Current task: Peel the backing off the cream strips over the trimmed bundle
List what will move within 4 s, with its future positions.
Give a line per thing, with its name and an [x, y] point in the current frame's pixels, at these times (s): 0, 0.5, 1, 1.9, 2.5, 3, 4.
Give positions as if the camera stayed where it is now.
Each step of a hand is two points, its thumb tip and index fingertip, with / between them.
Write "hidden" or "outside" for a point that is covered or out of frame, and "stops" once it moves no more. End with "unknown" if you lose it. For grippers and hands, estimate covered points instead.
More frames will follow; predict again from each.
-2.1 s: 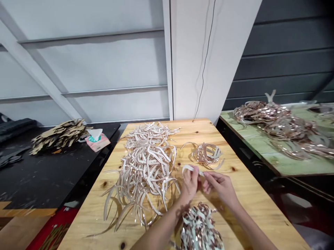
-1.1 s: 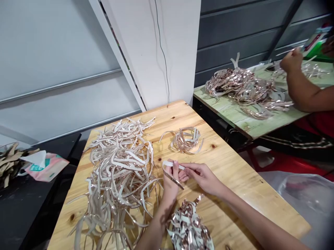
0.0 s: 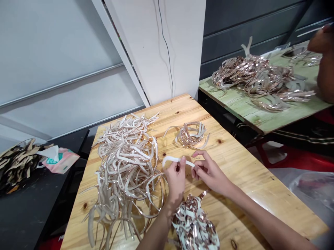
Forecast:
cream strip with metallic edge: [175, 160] [182, 165] [187, 165] [184, 165] [186, 162] [182, 167] [177, 170]
left hand: [186, 158]/[184, 171] [194, 171]/[198, 173] [183, 161]/[190, 167] [187, 161]/[193, 165] [184, 157]/[188, 162] [193, 161]/[194, 168] [180, 164]/[187, 162]
right hand: [194, 167]/[193, 159] [195, 171]/[203, 170] [200, 167]/[205, 162] [192, 163]/[195, 171] [201, 151]/[205, 160] [201, 151]/[205, 162] [191, 162]/[198, 168]

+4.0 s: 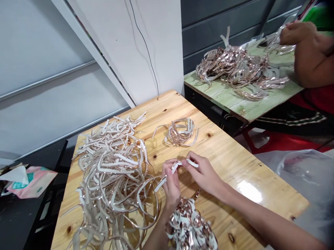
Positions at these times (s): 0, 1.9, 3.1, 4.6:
cream strip with metallic edge: [168, 174] [174, 172] [177, 175] [170, 173]
thin backing strip: [192, 163] [199, 155] [206, 148] [193, 157]
left hand: [170, 168]/[178, 164] [187, 164]/[190, 174] [191, 166]/[194, 174] [180, 163]/[184, 171]
right hand: [182, 163]/[189, 168] [192, 153]/[197, 165] [214, 140]/[221, 146] [185, 159]/[191, 167]

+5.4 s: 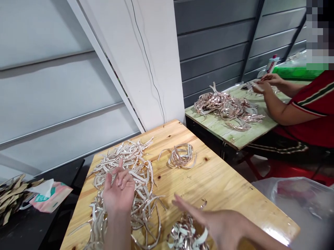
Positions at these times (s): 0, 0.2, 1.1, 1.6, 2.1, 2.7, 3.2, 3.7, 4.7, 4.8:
cream strip with metallic edge: hidden hidden [181, 178] [178, 188] [169, 174] [170, 176] [173, 180] [168, 178] [168, 181] [169, 181]
left hand: [112, 173]/[115, 162] [132, 167]/[136, 160] [177, 181]/[175, 179] [177, 177]/[179, 186] [173, 176]/[174, 182] [177, 177]/[177, 183] [179, 178]/[180, 184] [177, 176]/[179, 181] [179, 179]/[182, 182] unknown
right hand: outside/[177, 188] [193, 166]/[190, 161] [184, 178]/[188, 185] [180, 181]/[183, 189] [181, 184]/[178, 191] [182, 180]/[180, 184] [184, 181]/[182, 186] [183, 177]/[181, 184] [186, 175]/[185, 181] [185, 175]/[184, 179]

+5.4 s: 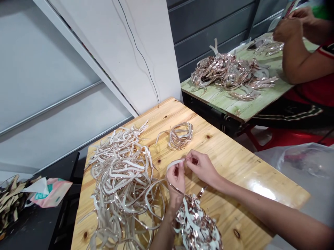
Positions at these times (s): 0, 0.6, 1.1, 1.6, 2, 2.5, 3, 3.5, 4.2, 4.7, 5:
cream strip with metallic edge: [171, 165] [177, 156] [174, 171] [183, 167] [181, 166] [175, 170] [183, 166] [178, 168] [182, 166] [173, 171] [174, 174]
thin backing strip: hidden hidden hidden hidden hidden hidden [192, 161] [191, 164] [205, 150] [194, 160] [193, 167]
left hand: [182, 162]/[185, 164] [181, 163]/[183, 169] [185, 166]/[191, 171] [179, 166]/[185, 171] [173, 164]/[179, 170] [182, 164]/[188, 171] [178, 161]/[184, 172] [185, 164]/[190, 174] [183, 161]/[188, 170] [177, 167]/[182, 168] [177, 168]/[185, 170]
right hand: [187, 162]/[188, 164] [188, 167]/[189, 167] [188, 171]/[190, 171] [191, 163]/[191, 165] [189, 155]/[193, 165] [186, 165]/[189, 171] [193, 154]/[199, 160] [190, 157]/[196, 164] [209, 142]/[215, 148] [186, 162]/[194, 164] [188, 169]/[192, 172]

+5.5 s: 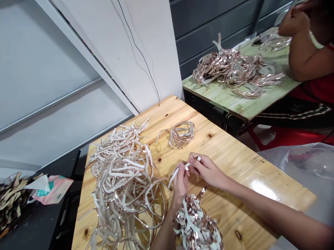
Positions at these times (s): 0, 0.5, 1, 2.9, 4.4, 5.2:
cream strip with metallic edge: [176, 172] [176, 173] [176, 173] [173, 173] [172, 176] [138, 182]
left hand: [181, 164]/[186, 173] [182, 164]/[188, 168] [183, 164]/[189, 164] unknown
right hand: [188, 158]/[193, 170] [193, 150]/[201, 159] [199, 146]/[208, 151] [187, 158]/[191, 167] [190, 154]/[192, 159] [200, 236]/[197, 222]

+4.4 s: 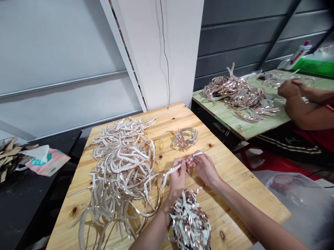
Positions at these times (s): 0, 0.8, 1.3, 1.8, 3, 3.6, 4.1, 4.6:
cream strip with metallic edge: [174, 169] [147, 166] hidden hidden hidden hidden hidden hidden
cream strip with metallic edge: hidden hidden hidden hidden [179, 158] [191, 165] [166, 160] [166, 159]
left hand: [186, 161]/[187, 162] [156, 149]/[160, 151] [111, 146]/[112, 144] [152, 152]/[153, 157] unknown
right hand: [194, 154]/[195, 159] [195, 221]/[193, 210] [185, 191]/[183, 192] [155, 125]/[156, 122] [188, 157]/[182, 152] [185, 163]/[183, 165] [182, 167]/[179, 171] [184, 166]/[177, 165]

